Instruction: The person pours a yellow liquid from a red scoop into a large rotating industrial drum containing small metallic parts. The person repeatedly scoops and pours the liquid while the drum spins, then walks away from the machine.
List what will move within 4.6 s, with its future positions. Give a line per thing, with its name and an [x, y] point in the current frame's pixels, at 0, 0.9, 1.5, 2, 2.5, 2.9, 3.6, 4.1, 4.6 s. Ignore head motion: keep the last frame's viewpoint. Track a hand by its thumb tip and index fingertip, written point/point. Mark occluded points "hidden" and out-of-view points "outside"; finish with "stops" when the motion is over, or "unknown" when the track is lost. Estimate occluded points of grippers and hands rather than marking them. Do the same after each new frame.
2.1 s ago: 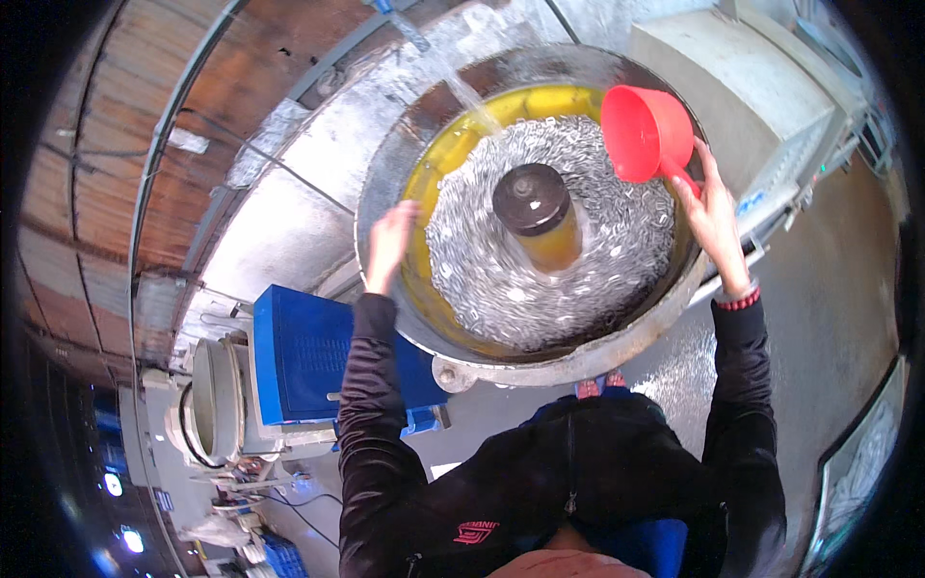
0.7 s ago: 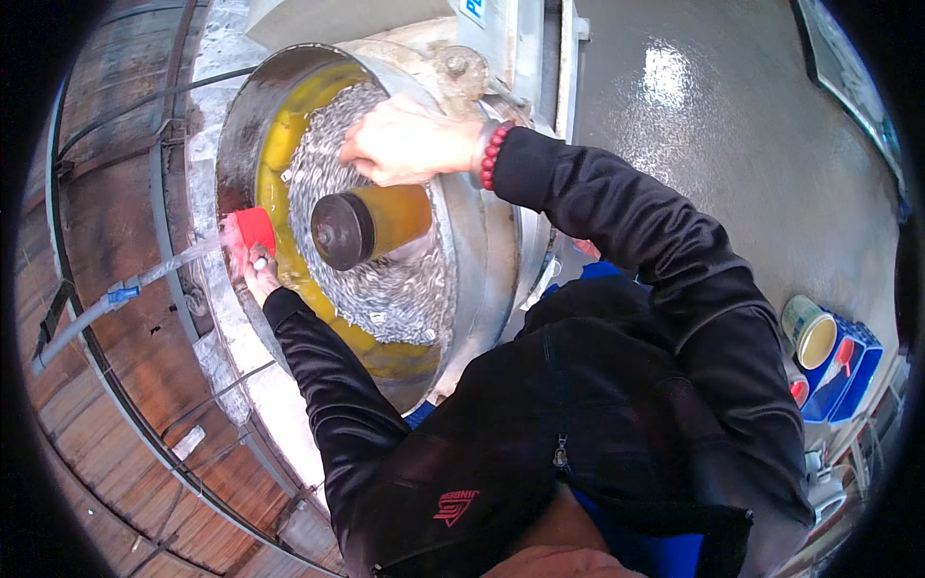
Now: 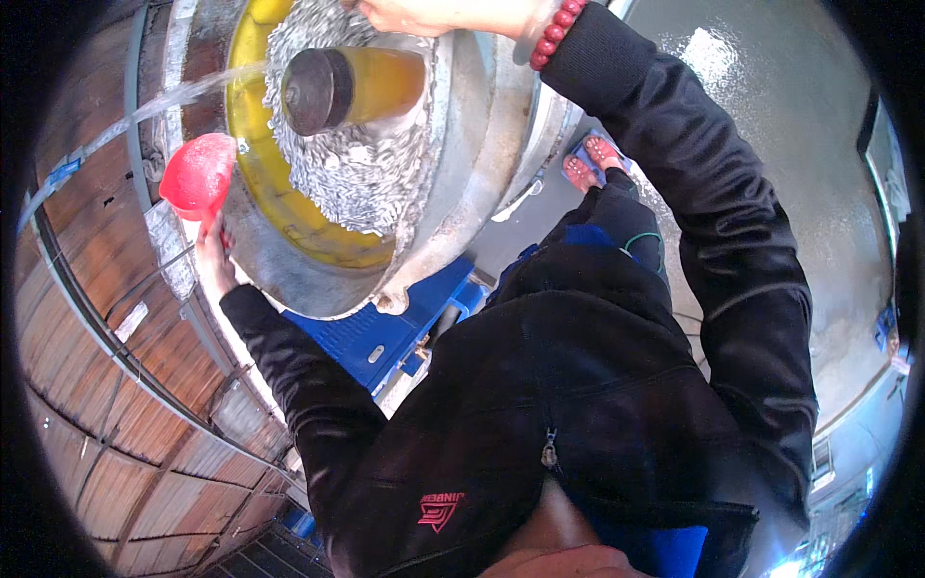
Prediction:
red plastic scoop: [199, 176] [191, 123] [180, 125] [207, 90] [213, 72] [213, 98] [208, 87] [189, 123] [209, 168]
left hand: [218, 216]/[218, 217] [177, 146]/[180, 146] [180, 126]/[186, 127] [218, 92]/[221, 93] [226, 123]/[205, 109] [211, 111]/[215, 114] [207, 101]/[211, 107] [230, 139]/[220, 131] [229, 247]/[209, 233]
right hand: [380, 4]/[402, 8] [383, 23]/[356, 5] [381, 6]/[360, 7] outside outside outside/[351, 1] [354, 10]/[338, 12] [350, 8]/[332, 7] outside

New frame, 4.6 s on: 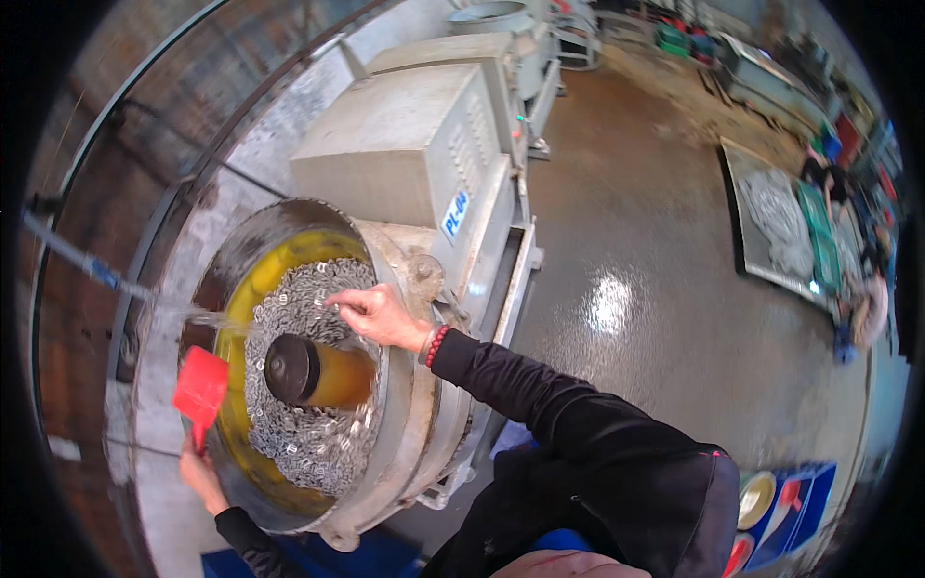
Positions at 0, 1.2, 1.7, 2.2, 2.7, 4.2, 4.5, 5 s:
red plastic scoop: [201, 387] [543, 432] [540, 395] [560, 371] [555, 338] [640, 361] [679, 343] [704, 395]
left hand: [201, 458]/[187, 437] [507, 401]/[501, 403] [545, 401]/[544, 406] [570, 367]/[570, 373] [568, 347]/[571, 353] [648, 349]/[657, 349] [682, 327]/[682, 343] [696, 381]/[699, 402]
right hand: [347, 311]/[330, 303] [533, 116]/[530, 111] [519, 85]/[515, 91] [518, 91]/[515, 86] [507, 89]/[510, 88] [546, 124]/[537, 131] [541, 103]/[538, 101] [447, 226]/[425, 222]

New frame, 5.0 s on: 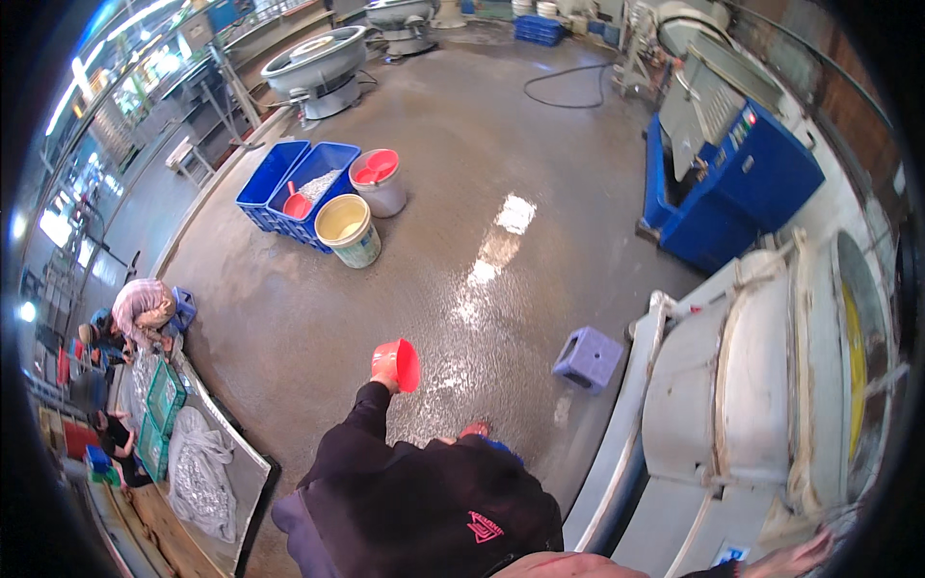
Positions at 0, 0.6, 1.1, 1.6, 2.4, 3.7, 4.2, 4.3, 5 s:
red plastic scoop: [397, 366] [424, 399] [485, 321] [611, 211] [891, 359] [889, 338] [881, 383] [882, 381] [879, 370]
left hand: [405, 385]/[404, 360] [430, 411]/[426, 396] [474, 343]/[470, 336] [612, 224]/[609, 231] [887, 362]/[885, 363] [877, 330]/[875, 329] [879, 377]/[876, 378] [880, 377]/[877, 377] [877, 356]/[873, 357]
right hand: [806, 519]/[820, 513] [849, 377]/[849, 370] [849, 403]/[847, 400] [846, 425]/[851, 431] [825, 484]/[848, 495] [826, 484]/[844, 492] [830, 475]/[846, 491] stops

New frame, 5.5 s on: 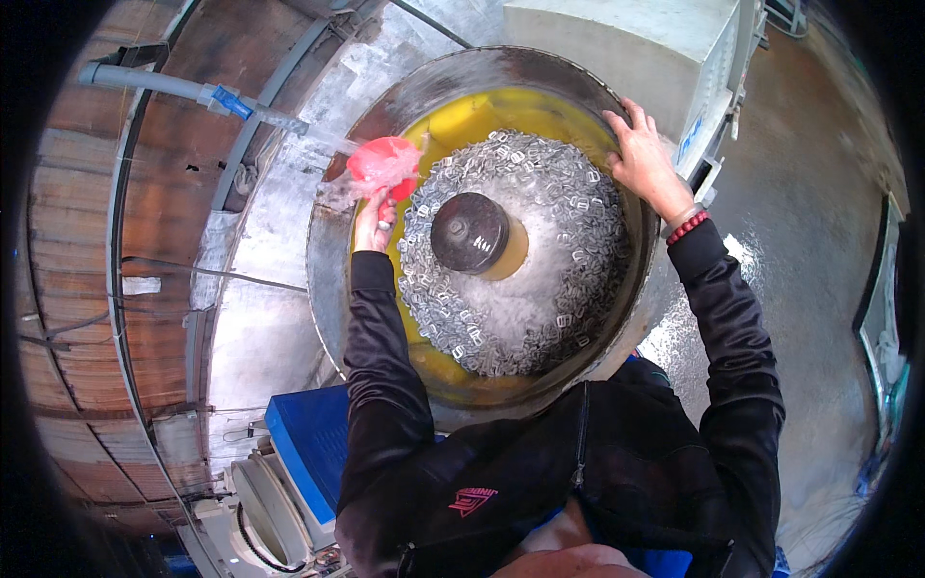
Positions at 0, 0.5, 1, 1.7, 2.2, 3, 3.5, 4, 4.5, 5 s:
red plastic scoop: [384, 169] [369, 178] [392, 183] [351, 182] [374, 178] [352, 224] [380, 175] [373, 166] [353, 197] [388, 173]
left hand: [383, 190]/[388, 192] [369, 218]/[361, 210] [378, 200]/[390, 200] [352, 231]/[342, 218] [361, 196]/[370, 197] [337, 263]/[330, 250] [358, 196]/[373, 195] [359, 218]/[353, 210] [338, 220]/[350, 218] [369, 196]/[378, 194]
right hand: [621, 153]/[611, 112] [622, 153]/[611, 118] [619, 153]/[613, 128] stops

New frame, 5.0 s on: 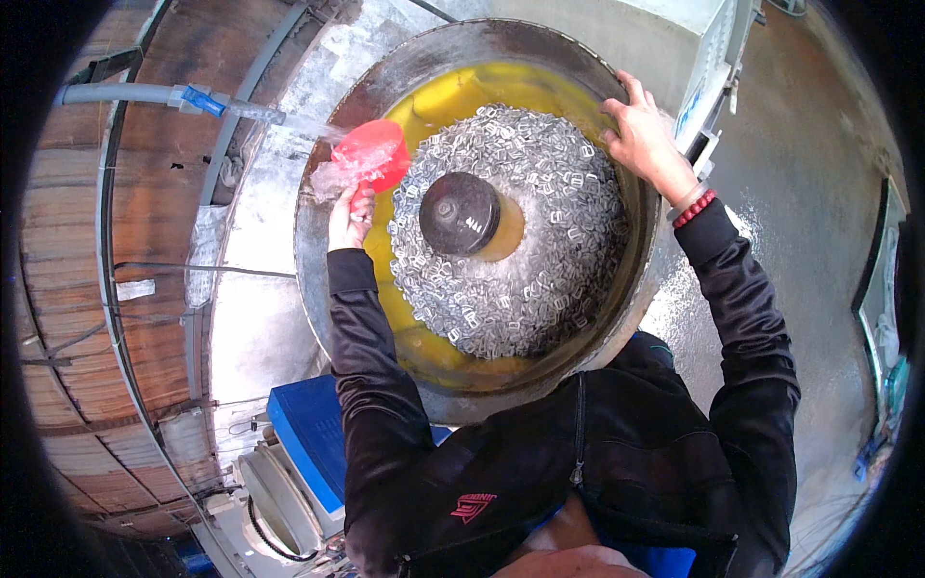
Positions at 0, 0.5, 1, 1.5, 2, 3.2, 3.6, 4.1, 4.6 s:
red plastic scoop: [371, 156] [367, 169] [361, 166] [357, 139] [350, 201] [355, 243] [329, 172] [364, 160] [331, 179]
left hand: [353, 181]/[363, 179] [342, 216]/[337, 203] [338, 187]/[349, 187] [343, 172]/[345, 170] [326, 236]/[325, 229] [334, 269]/[327, 257] [321, 198]/[328, 198] [351, 182]/[356, 183] [328, 211]/[325, 205]

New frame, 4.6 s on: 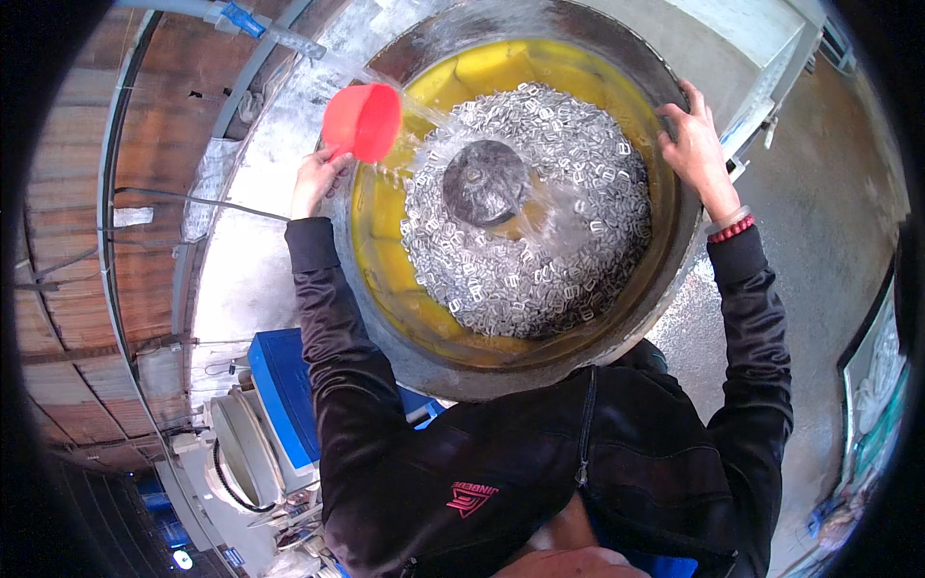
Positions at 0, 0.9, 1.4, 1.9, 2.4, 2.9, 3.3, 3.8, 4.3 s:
red plastic scoop: [361, 123] [415, 104] [362, 111] [401, 115] [373, 169] [375, 117] [398, 87] [434, 111] [384, 110]
left hand: [352, 155]/[350, 149] [383, 140]/[384, 138] [353, 144]/[354, 143] [372, 134]/[383, 133] [349, 200]/[348, 187] [363, 130]/[371, 128] [386, 104]/[394, 102] [401, 137]/[400, 123] [362, 128]/[371, 130]

